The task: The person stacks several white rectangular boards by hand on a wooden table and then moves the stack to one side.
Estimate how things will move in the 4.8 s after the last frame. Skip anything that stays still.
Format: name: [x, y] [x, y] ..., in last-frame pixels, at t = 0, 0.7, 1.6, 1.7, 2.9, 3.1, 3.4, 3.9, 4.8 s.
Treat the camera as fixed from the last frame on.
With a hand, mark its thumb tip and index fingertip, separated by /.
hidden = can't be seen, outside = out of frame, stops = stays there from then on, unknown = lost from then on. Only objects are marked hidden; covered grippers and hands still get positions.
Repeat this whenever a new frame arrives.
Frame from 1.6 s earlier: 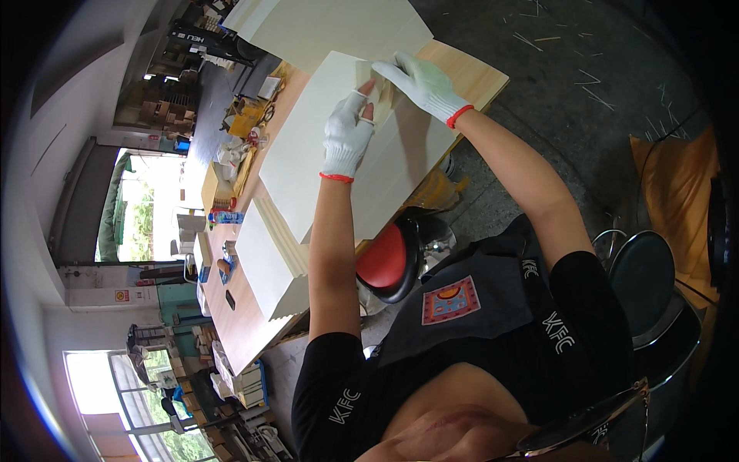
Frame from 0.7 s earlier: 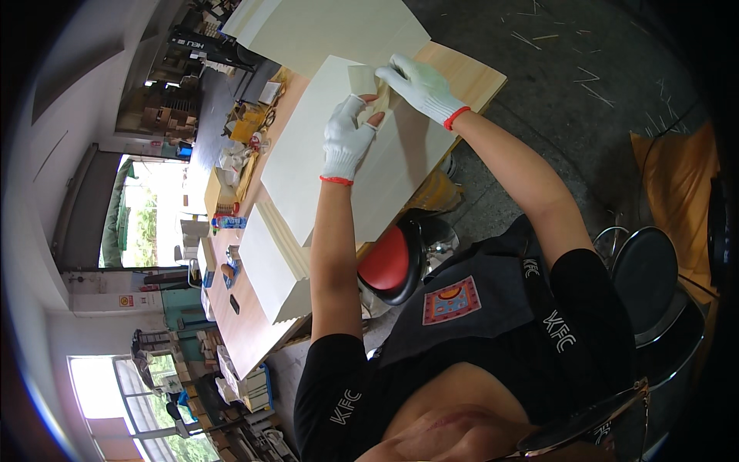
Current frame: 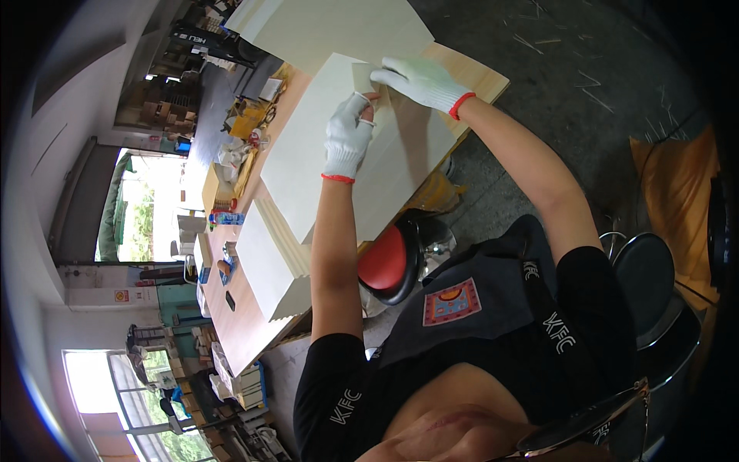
batch of white sheets: [308, 142] [308, 142] [244, 228] [240, 234] [189, 288] [224, 280] [253, 268] [260, 271] [264, 268]
left hand: [370, 107]/[376, 96] [383, 117]/[379, 95] [175, 205]/[175, 193] [174, 218]/[172, 206] [187, 296]/[179, 283] [187, 290]/[172, 280] [246, 296]/[233, 291] [282, 310]/[272, 300] [282, 308]/[275, 295]
right hand: [379, 77]/[387, 73] [389, 74]/[393, 63] [314, 238]/[294, 190] [315, 241]/[295, 194] [248, 261]/[215, 255] [227, 253]/[212, 239] [257, 234]/[257, 222] [309, 270]/[311, 258] [315, 261]/[314, 259]

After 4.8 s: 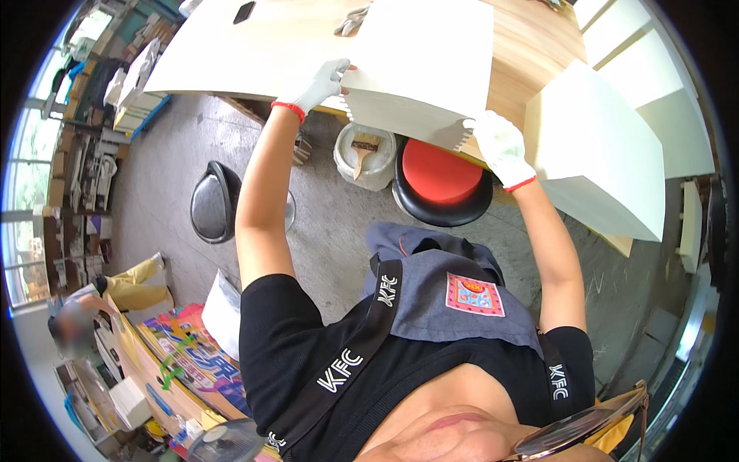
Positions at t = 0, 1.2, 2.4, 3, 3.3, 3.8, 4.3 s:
left hand: [345, 91]/[355, 71] [480, 162]/[463, 142] [457, 162]/[463, 140] [462, 157]/[468, 133] [462, 148]/[470, 129] [468, 144]/[480, 126] [468, 155]/[473, 122]
right hand: [476, 128]/[471, 122] [442, 48]/[430, 32] [441, 49]/[425, 30] [440, 49]/[426, 31] [434, 54]/[426, 35] [434, 57]/[426, 36] [427, 61]/[420, 40]

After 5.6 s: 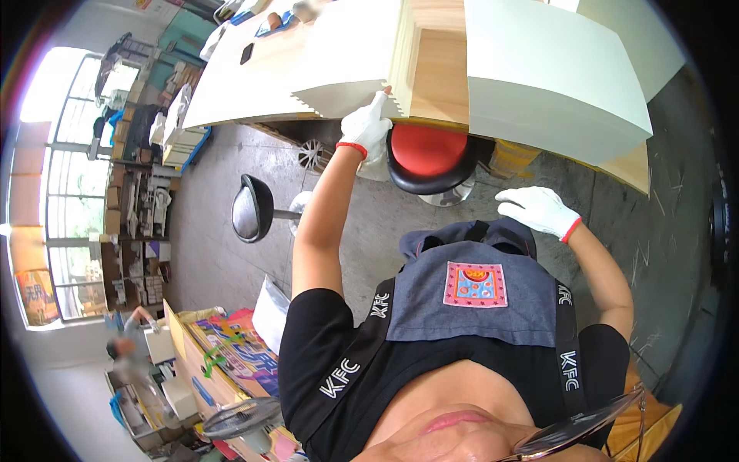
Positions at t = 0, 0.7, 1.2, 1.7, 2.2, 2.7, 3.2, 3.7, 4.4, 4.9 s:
batch of white sheets: [552, 55] [552, 55] [536, 33] stops
left hand: [386, 124]/[386, 90] [542, 66]/[554, 63] [603, 86]/[611, 84] [611, 96]/[617, 86] [605, 98]/[612, 80] [606, 101]/[615, 86] [606, 98]/[614, 87] [615, 92]/[624, 89] [611, 95]/[617, 89] [610, 92]/[619, 79]
right hand: [504, 209]/[502, 200] [655, 136]/[649, 144] [632, 94]/[641, 108] [648, 95]/[636, 93] [652, 102]/[640, 97] [651, 102]/[638, 98] [649, 98]/[637, 103] [646, 98]/[637, 99] stops

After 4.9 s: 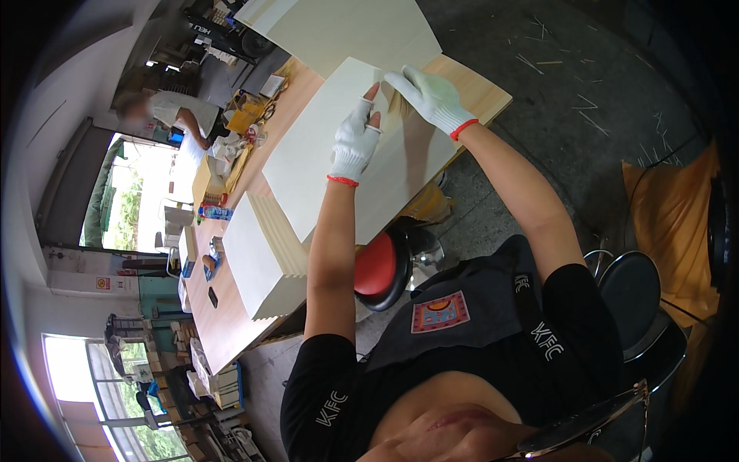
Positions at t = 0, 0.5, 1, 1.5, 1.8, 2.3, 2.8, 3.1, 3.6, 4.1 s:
left hand: [382, 114]/[376, 96] [381, 117]/[377, 103] [389, 121]/[386, 108] [393, 120]/[386, 107] [384, 115]/[378, 97] [394, 121]/[387, 107] [377, 111]/[385, 99] [383, 114]/[384, 102] [383, 114]/[379, 97] [390, 119]/[387, 106]

